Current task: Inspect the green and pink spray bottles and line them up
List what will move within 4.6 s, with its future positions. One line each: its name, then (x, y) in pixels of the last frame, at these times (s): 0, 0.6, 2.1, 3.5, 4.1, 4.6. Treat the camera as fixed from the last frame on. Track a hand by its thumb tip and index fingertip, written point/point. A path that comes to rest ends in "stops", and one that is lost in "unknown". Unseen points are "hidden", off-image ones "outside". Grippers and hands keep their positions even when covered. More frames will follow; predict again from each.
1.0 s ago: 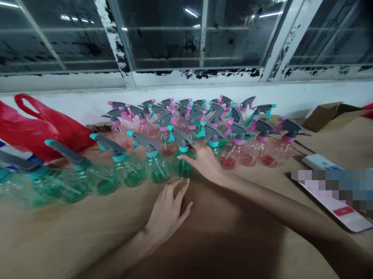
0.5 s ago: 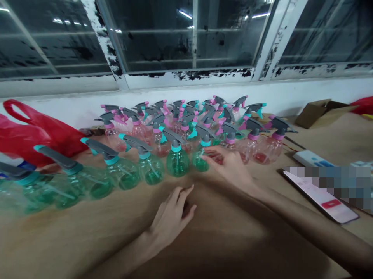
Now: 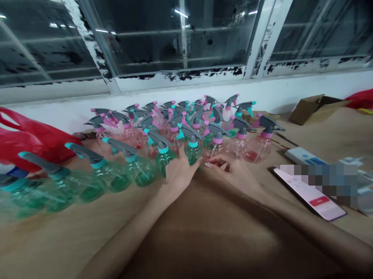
green spray bottle with teal and grey trigger: (192, 150) (206, 165) (218, 167) (223, 163) (222, 163) (220, 164)
left hand: (199, 158)/(181, 146) (208, 177)/(191, 164) unknown
right hand: (210, 165)/(207, 164) (210, 172)/(212, 153) (210, 164)/(205, 154) (212, 161)/(214, 162) (211, 162)/(206, 152) (211, 162)/(205, 152)

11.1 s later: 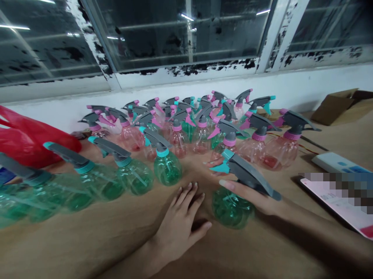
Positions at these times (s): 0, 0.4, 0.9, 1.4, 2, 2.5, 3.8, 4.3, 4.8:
right hand: (221, 186)/(211, 162) (221, 186)/(211, 166) (221, 185)/(211, 168) (222, 180)/(217, 176) (224, 182)/(215, 169) (224, 185)/(216, 169) (224, 184)/(216, 168) (224, 184)/(217, 173) (228, 184)/(216, 167)

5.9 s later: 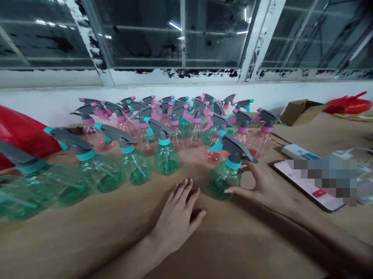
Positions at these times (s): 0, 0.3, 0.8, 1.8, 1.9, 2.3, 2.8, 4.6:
green spray bottle with teal and grey trigger: (227, 171) (204, 159) (193, 146) (195, 143) stops
pink spray bottle with pink and grey trigger: (217, 140) (217, 140) (217, 140) (218, 144) (221, 148) (228, 182) (232, 190) (236, 173)
left hand: (203, 211)/(199, 190) (198, 218)/(194, 198) (202, 219)/(199, 201) (212, 184)/(216, 173) (216, 178)/(217, 164) (234, 199)/(223, 168) (234, 213)/(223, 176) (211, 211)/(210, 185)
right hand: (227, 189)/(235, 168) (203, 170)/(213, 152) (191, 155)/(199, 142) (217, 144)/(223, 137) (221, 148)/(228, 141) (235, 185)/(236, 167) (225, 176)/(216, 160) (233, 158)/(226, 164)

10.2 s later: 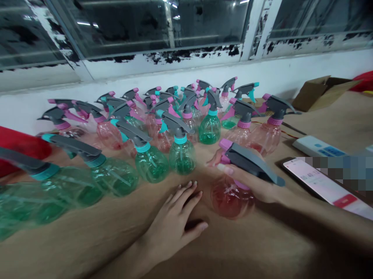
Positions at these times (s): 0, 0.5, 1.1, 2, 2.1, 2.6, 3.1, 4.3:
right hand: (219, 167)/(215, 168) (219, 169)/(214, 166) (216, 172)/(212, 164) (218, 172)/(207, 164) (219, 173)/(207, 164) (218, 171)/(210, 166) unknown

